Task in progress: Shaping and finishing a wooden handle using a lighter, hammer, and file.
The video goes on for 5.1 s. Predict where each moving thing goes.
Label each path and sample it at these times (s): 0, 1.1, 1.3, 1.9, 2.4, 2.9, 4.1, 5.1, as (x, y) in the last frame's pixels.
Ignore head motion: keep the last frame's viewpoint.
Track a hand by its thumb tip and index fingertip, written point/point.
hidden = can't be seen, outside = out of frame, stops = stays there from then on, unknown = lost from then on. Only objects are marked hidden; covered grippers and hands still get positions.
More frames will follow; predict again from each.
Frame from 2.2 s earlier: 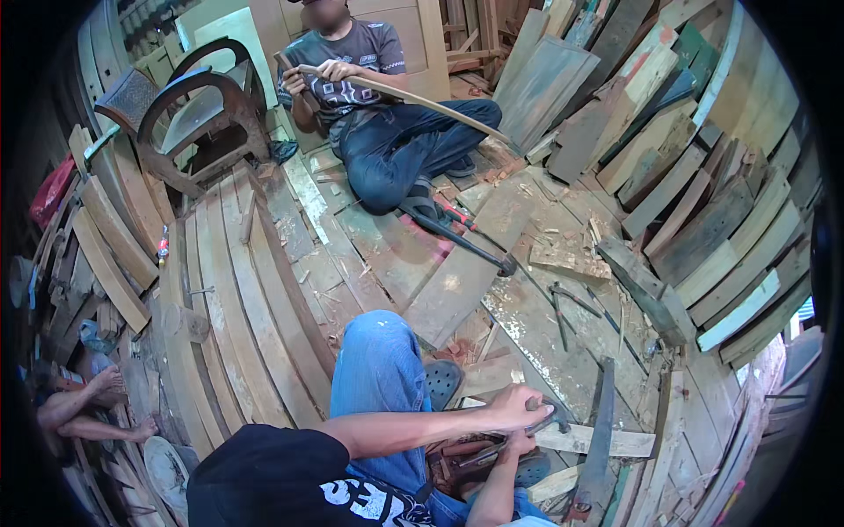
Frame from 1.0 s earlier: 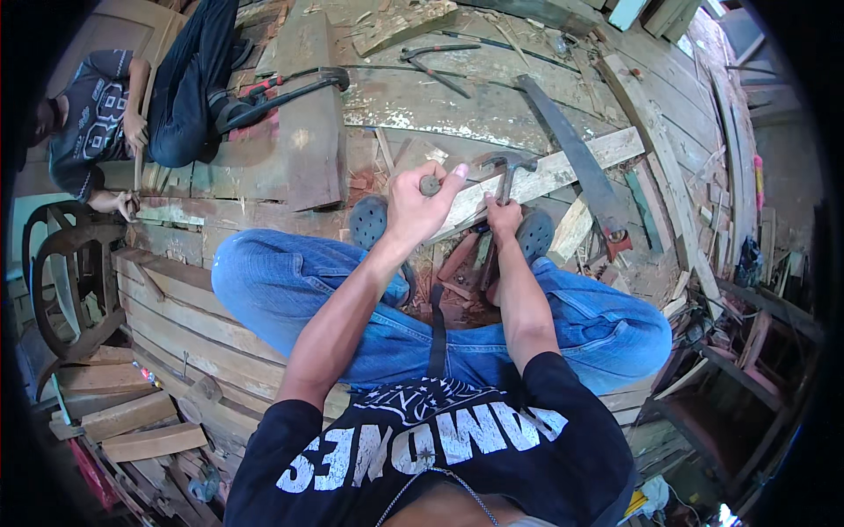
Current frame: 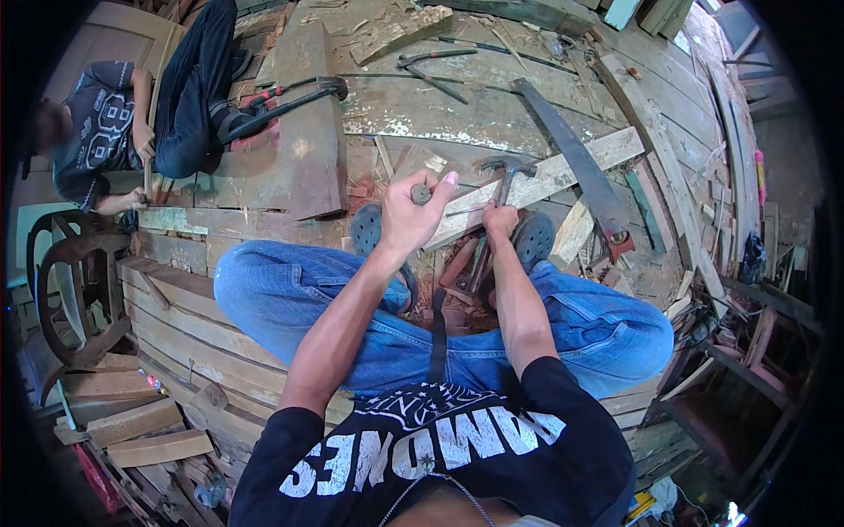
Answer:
carved wooden handle: (421, 194) (423, 194) (421, 194) (422, 194) (422, 191) (429, 186) (450, 164) (385, 145)
dark blue lighter: hidden hidden hidden hidden hidden hidden (527, 217) (543, 201)
steel claw hammer: (498, 206) (499, 205) (499, 205) (502, 205) (505, 205) (504, 209) (524, 199) (524, 199)
left hand: (453, 179)/(436, 200) (454, 182)/(439, 200) (453, 180)/(438, 202) (453, 180)/(439, 201) (454, 178)/(440, 197) (457, 173)/(443, 195) (516, 120)/(548, 63) (470, 129)/(430, 157)
right hand: (490, 200)/(498, 211) (488, 197)/(499, 209) (487, 197)/(499, 209) (494, 194)/(503, 210) (501, 199)/(515, 213) (487, 232)/(490, 224) (533, 226)/(541, 213) (532, 217)/(518, 199)

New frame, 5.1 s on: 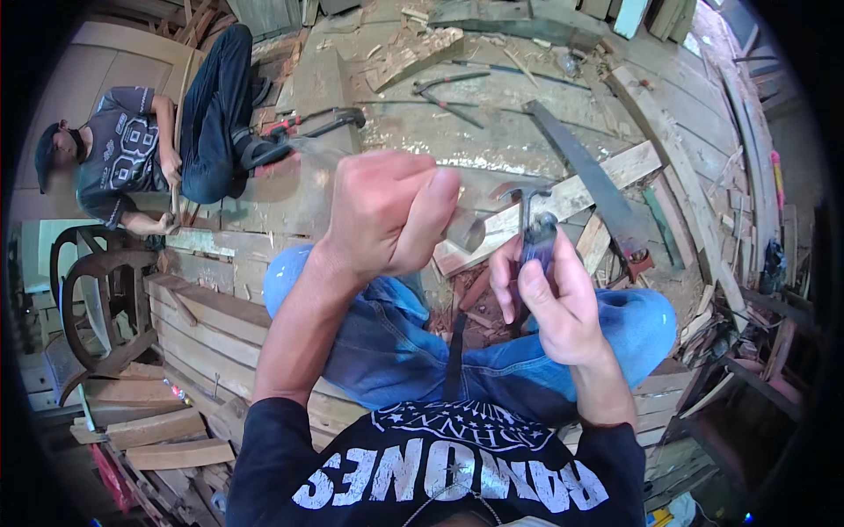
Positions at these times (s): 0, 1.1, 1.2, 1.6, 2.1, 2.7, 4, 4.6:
carved wooden handle: (385, 200) (371, 178) (371, 178) (373, 177) (379, 168) (438, 181) (407, 202) (395, 201)
dark blue lighter: (538, 245) (520, 288) (516, 289) (514, 289) (521, 285) (533, 320) (488, 310) (494, 311)
left hand: (462, 184)/(429, 208) (478, 219)/(462, 215) (482, 220)/(463, 215) (488, 219)/(452, 225) (472, 235)/(467, 228) (507, 282)/(525, 225) (343, 84)/(392, 126) (305, 85)/(361, 126)
right hand: (526, 263)/(515, 243) (527, 255)/(513, 298) (516, 263)/(501, 300) (514, 262)/(503, 303) (525, 260)/(501, 300) (482, 340)/(483, 319) (488, 266)/(479, 323) (507, 280)/(488, 320)

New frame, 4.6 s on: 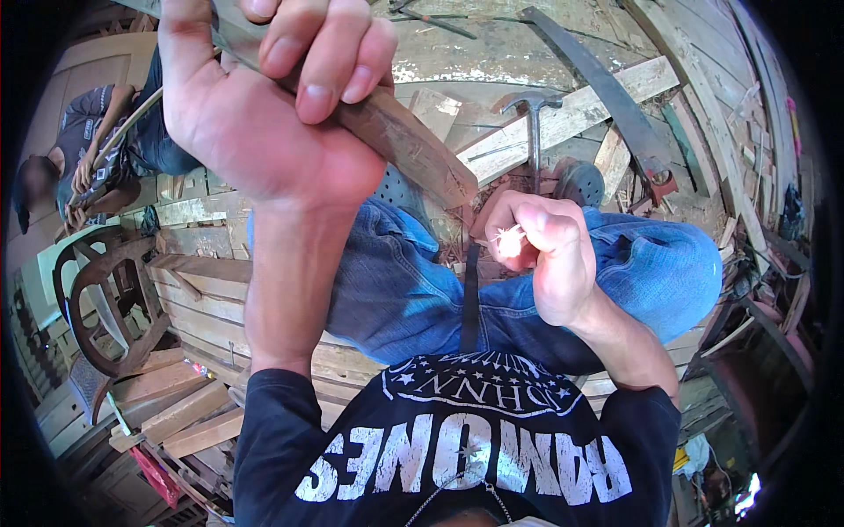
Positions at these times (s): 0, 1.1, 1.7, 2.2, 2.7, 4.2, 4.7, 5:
carved wooden handle: (343, 100) (358, 110) (369, 111) (366, 104) (363, 99) (381, 85) (377, 75) (381, 75)
dark blue lighter: (516, 246) (504, 242) (504, 238) (506, 238) (507, 235) (538, 218) stops
left hand: outside/(263, 3) outside/(296, 33) outside/(294, 29) outside/(296, 20) outside/(293, 19) outside/(341, 13) outside/(355, 19) outside/(359, 20)
right hand: (531, 204)/(507, 257) (509, 181)/(469, 227) (507, 182)/(476, 236) (510, 178)/(489, 251) (512, 174)/(498, 257) (572, 159)/(510, 238) stops

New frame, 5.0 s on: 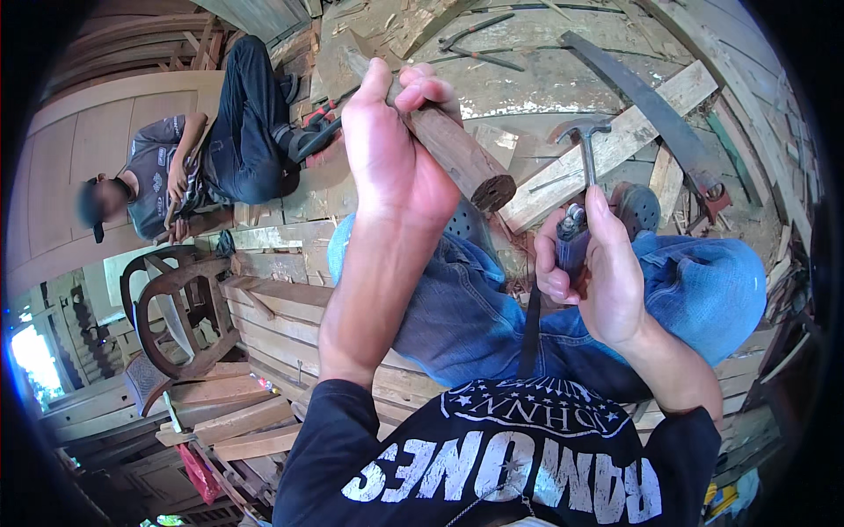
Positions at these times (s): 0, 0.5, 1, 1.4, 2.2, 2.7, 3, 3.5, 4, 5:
carved wooden handle: (427, 125) (410, 123) (383, 132) (388, 134) (391, 127) (402, 127) (397, 128) (377, 131) (361, 142) (370, 149)
dark blue lighter: (572, 238) (566, 257) (564, 254) (557, 266) (559, 266) (560, 268) (567, 255) hidden hidden (553, 277)
left hand: (386, 56)/(401, 80) (317, 58)/(383, 49) (272, 97)/(375, 49) (273, 91)/(375, 43) (271, 72)/(374, 58) (281, 48)/(365, 99) (270, 53)/(345, 113) (224, 75)/(323, 128) (214, 88)/(310, 133) (200, 109)/(308, 145)
right hand: (598, 187)/(547, 266) (576, 200)/(550, 273) (566, 207)/(554, 280) (559, 224)/(524, 259) (558, 221)/(541, 273) (560, 223)/(542, 277) (563, 217)/(552, 272) (540, 257)/(560, 272) (578, 278)/(587, 286) (552, 234)/(518, 274)

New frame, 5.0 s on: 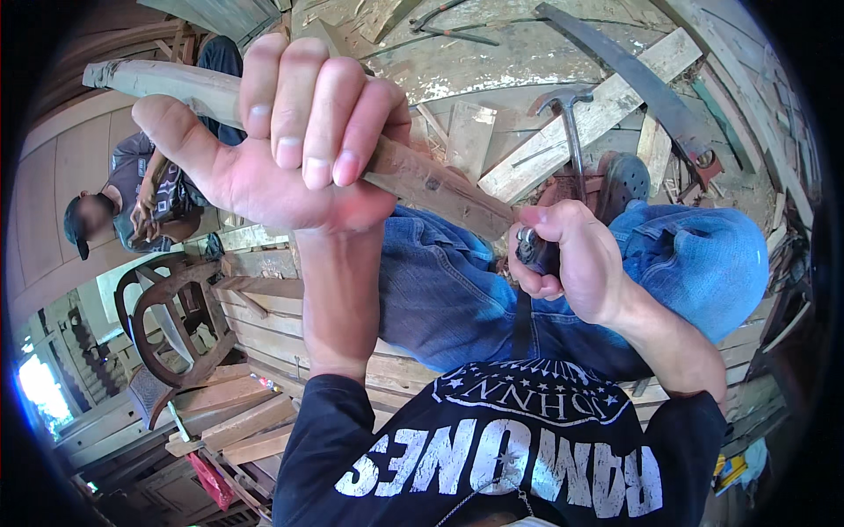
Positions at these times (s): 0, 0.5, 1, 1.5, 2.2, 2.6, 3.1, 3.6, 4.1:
carved wooden handle: (314, 129) (304, 137) (294, 158) (300, 157) (305, 161) (305, 162) (309, 159) (297, 178) (300, 194)
dark blue lighter: (537, 252) (534, 247) (531, 246) (530, 246) (530, 246) (529, 246) (531, 244) (527, 237) (522, 239)
left hand: (142, 116)/(249, 134) (130, 140)/(247, 145) (115, 226)/(250, 177) (116, 216)/(250, 172) (111, 216)/(246, 177) (114, 218)/(248, 179) (119, 210)/(247, 179) (132, 272)/(254, 214) (146, 302)/(259, 233)
right hand: (531, 205)/(499, 250) (535, 199)/(497, 239) (530, 201)/(513, 258) (527, 200)/(502, 254) (527, 199)/(498, 251) (524, 201)/(494, 252) (524, 201)/(496, 255) (528, 189)/(535, 245) (519, 195)/(530, 256)

